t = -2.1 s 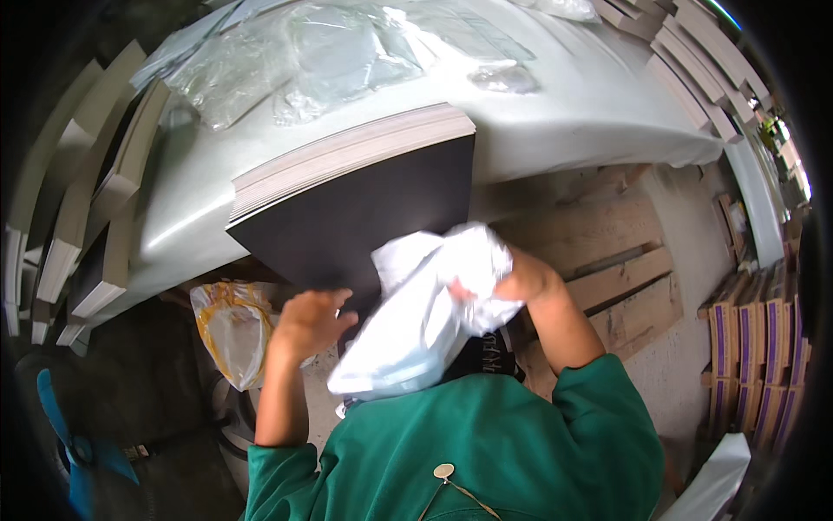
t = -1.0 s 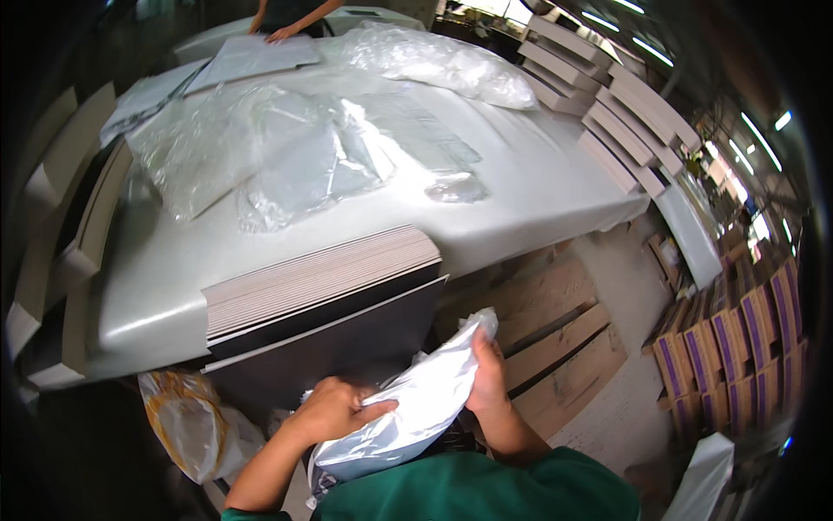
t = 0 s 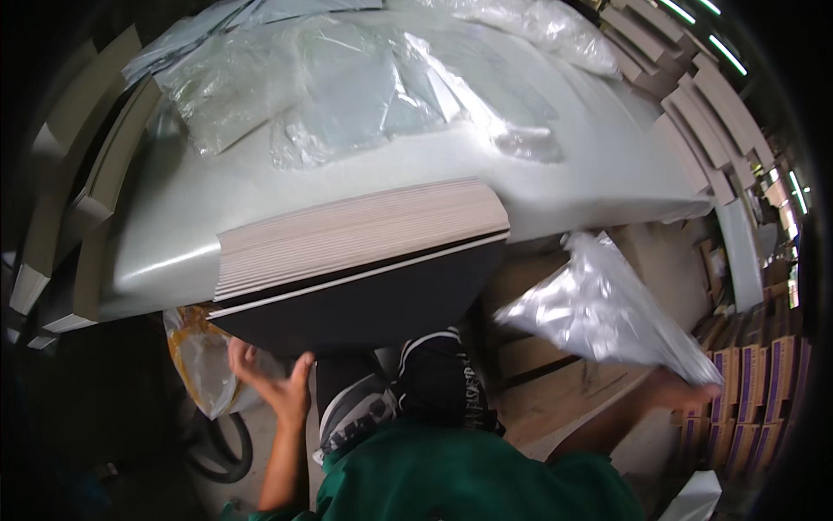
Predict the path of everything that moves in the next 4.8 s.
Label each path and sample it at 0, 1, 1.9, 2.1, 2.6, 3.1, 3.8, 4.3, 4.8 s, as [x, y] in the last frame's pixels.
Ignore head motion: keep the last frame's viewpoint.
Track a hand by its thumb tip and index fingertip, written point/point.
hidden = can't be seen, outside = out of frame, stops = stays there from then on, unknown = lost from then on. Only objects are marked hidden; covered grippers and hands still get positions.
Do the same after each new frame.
bunch of clear plastic bags: [605, 310] [482, 328] [514, 365] [476, 395] [436, 370] [434, 388] [438, 387] [477, 380] [472, 402]
stack of black and white boards: [362, 267] [361, 261] [380, 315] stops
black board with white sheet: [364, 302] [363, 287] [383, 341] stops
left hand: [315, 354]/[271, 345] [337, 352]/[316, 326] [425, 446]/[378, 360] [454, 410]/[448, 405] [405, 342]/[404, 345] [407, 357]/[408, 350] [421, 366]/[415, 358] [417, 429]/[410, 419] [243, 355]/[287, 353]
right hand: [691, 361]/[690, 336] [428, 344]/[440, 306] [474, 425]/[465, 373] [497, 376]/[488, 343] [443, 335]/[430, 323] [443, 339]/[430, 328] [454, 335]/[436, 333] [538, 318]/[535, 307] [510, 363]/[499, 346]

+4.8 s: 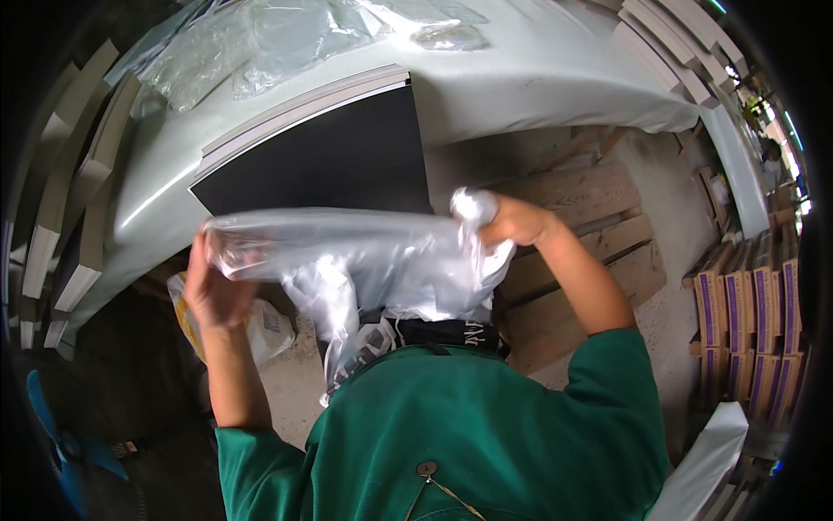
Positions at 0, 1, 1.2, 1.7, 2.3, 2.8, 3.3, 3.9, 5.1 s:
bunch of clear plastic bags: [436, 280] [437, 233] [446, 202] [457, 220] [434, 208] [416, 200] [446, 155] [476, 185] [479, 293]
black board with white sheet: [332, 182] [332, 182] [314, 221] [314, 221] [319, 218] [315, 203] [343, 245] [356, 252] [404, 381]
clear plastic bag: [338, 245] [325, 201] [311, 182] [313, 189] [325, 203] [333, 201] [400, 284] [442, 285] [411, 388]
left hand: [203, 232]/[239, 227] [220, 246]/[218, 250] [206, 239]/[198, 187] [223, 219]/[202, 189] [226, 256]/[209, 201] [244, 237]/[220, 195] [275, 314]/[259, 309] [223, 286]/[230, 293] [314, 307]/[315, 303]
right hand: [466, 230]/[455, 219] [464, 122]/[483, 119] [433, 120]/[406, 86] [453, 131]/[409, 97] [432, 149]/[420, 120] [432, 152]/[425, 120] [449, 188]/[464, 171] [467, 212]/[478, 200] [436, 264]/[431, 263]

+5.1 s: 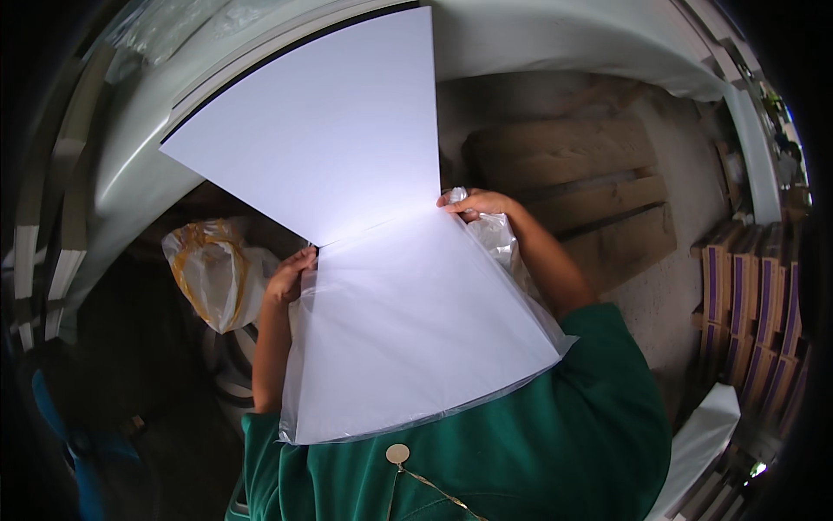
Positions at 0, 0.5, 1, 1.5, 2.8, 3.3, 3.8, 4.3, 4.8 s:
bunch of clear plastic bags: [492, 241] [519, 143] [373, 173] [373, 173] [442, 203] [489, 128] [480, 185] [505, 165] [377, 171]
black board with white sheet: [410, 332] [393, 344] [393, 344] [393, 344] [393, 344] [393, 344] [393, 344] hidden hidden
black board with white sheet: [332, 137] [332, 137] [332, 137] [332, 137] [332, 137] [321, 215] [386, 255] [392, 334] [392, 334]
clear plastic bag: [416, 339] [399, 346] [399, 346] [399, 346] [399, 346] [399, 346] [399, 346] hidden hidden
clear plastic bag: hidden hidden hidden hidden [282, 215] [277, 236] [386, 263] [394, 336] [394, 336]
left hand: [314, 254]/[316, 250] [329, 272]/[267, 163] [339, 169]/[325, 159] [297, 161]/[315, 173] [175, 271]/[180, 211] [199, 274]/[197, 255] [283, 248]/[295, 241] [292, 244]/[294, 244] [311, 164]/[323, 174]
right hand: [446, 208]/[440, 207] [533, 153]/[476, 118] [361, 149]/[352, 144] [354, 121]/[346, 115] [459, 149]/[443, 134] [500, 114]/[493, 92] [465, 188]/[456, 190] [521, 106]/[501, 96] [359, 133]/[343, 128]

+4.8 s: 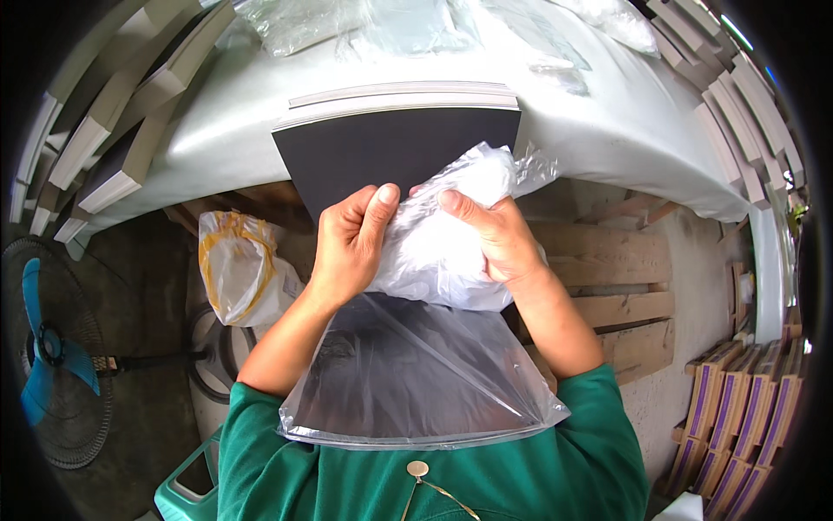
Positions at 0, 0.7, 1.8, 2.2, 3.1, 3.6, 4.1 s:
bunch of clear plastic bags: [449, 234] [448, 234] [444, 241] [493, 278] [473, 230] [492, 241] [487, 269]
black board with white sheet: [391, 163] [391, 163] [391, 163] [391, 163] [391, 163] [388, 186] [400, 219]
clear plastic bag: hidden hidden [392, 217] [424, 229] [385, 138] [401, 187] [402, 232]
left hand: [403, 210]/[406, 222] [393, 201]/[393, 209] [353, 166]/[369, 194] [360, 273]/[351, 274] [265, 173]/[282, 125] [292, 197]/[270, 135] [289, 231]/[285, 219]
right hand: [447, 201]/[430, 191] [438, 204]/[424, 187] [460, 223]/[441, 213] [541, 207]/[525, 196] [536, 135]/[525, 99] [543, 178]/[525, 124] [533, 216]/[529, 198]

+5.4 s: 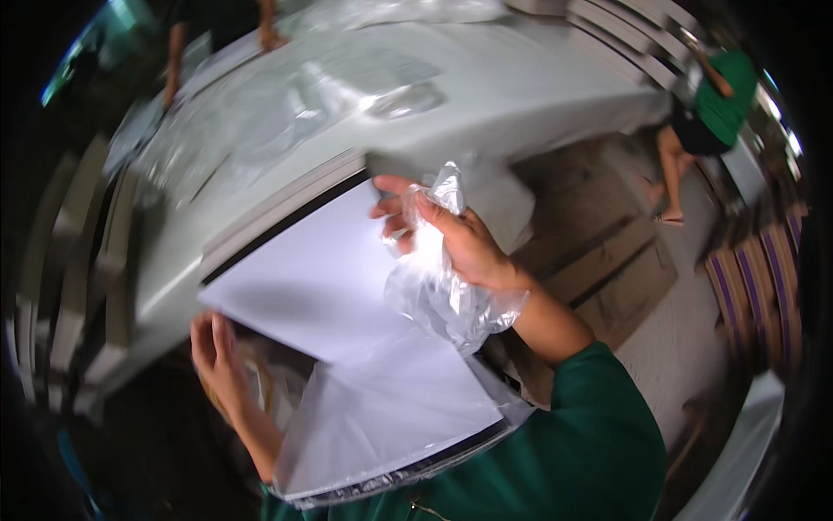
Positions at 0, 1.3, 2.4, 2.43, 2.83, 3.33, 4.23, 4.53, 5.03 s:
bunch of clear plastic bags: [442, 267] [429, 321] [408, 264] [409, 270] [455, 317] [466, 305] [329, 292] [327, 292] [328, 307]
black board with white sheet: [319, 280] [319, 280] [319, 280] [305, 295] [343, 333] [413, 392] [364, 423] stops
clear plastic bag: hidden [338, 331] [281, 261] [283, 268] [341, 344] [418, 397] [367, 425] stops
left hand: [227, 319]/[233, 320] [239, 324]/[266, 314] [226, 324]/[210, 279] [219, 325]/[200, 276] [258, 363]/[265, 341] [314, 369]/[316, 368] [286, 285]/[290, 287] [283, 287]/[290, 295] [230, 281]/[255, 286]
right hand: [426, 198]/[387, 186] [416, 248]/[403, 255] [418, 188]/[383, 162] [417, 200]/[369, 170] [462, 260]/[425, 238] [449, 302]/[441, 302] [311, 265]/[304, 253] [312, 270]/[307, 254] [327, 278]/[314, 284]

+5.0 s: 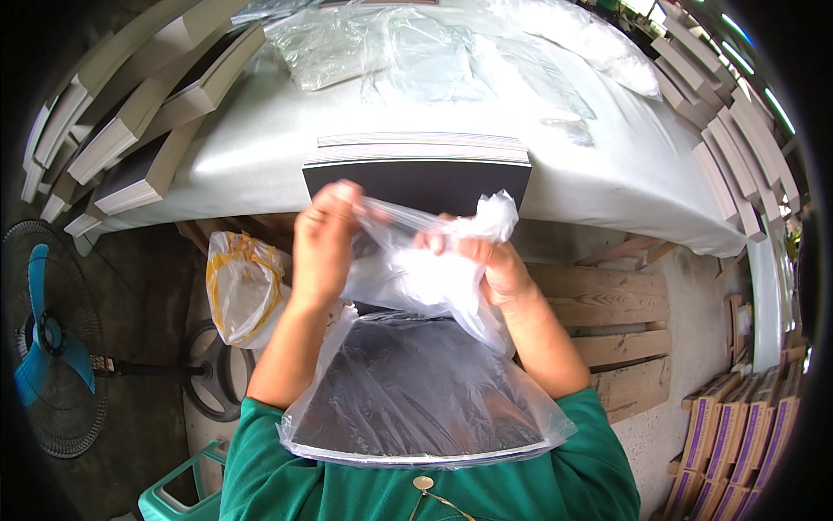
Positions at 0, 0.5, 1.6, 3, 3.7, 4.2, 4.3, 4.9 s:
bunch of clear plastic bags: [442, 267] [512, 282] [506, 307] [499, 307] [510, 291] [530, 249] [502, 249] [456, 270]
black board with white sheet: [416, 193] [416, 193] [413, 277] [420, 389] [421, 336] [426, 382] stops
clear plastic bag: [391, 234] [457, 262] [412, 292] [424, 393] [425, 340] [429, 386] stops
left hand: [350, 189]/[369, 209] [398, 319]/[392, 330] [300, 277]/[295, 261] [329, 297]/[335, 298] [338, 302]/[340, 302] [464, 299]/[448, 235] [477, 286]/[464, 263] [413, 240]/[412, 251]
right hand: [465, 242]/[438, 239] [539, 224]/[523, 223] [542, 260]/[545, 247] [487, 304]/[481, 304] [497, 288]/[496, 288] [475, 231]/[451, 218] [475, 225]/[443, 201] [447, 241]/[444, 225]

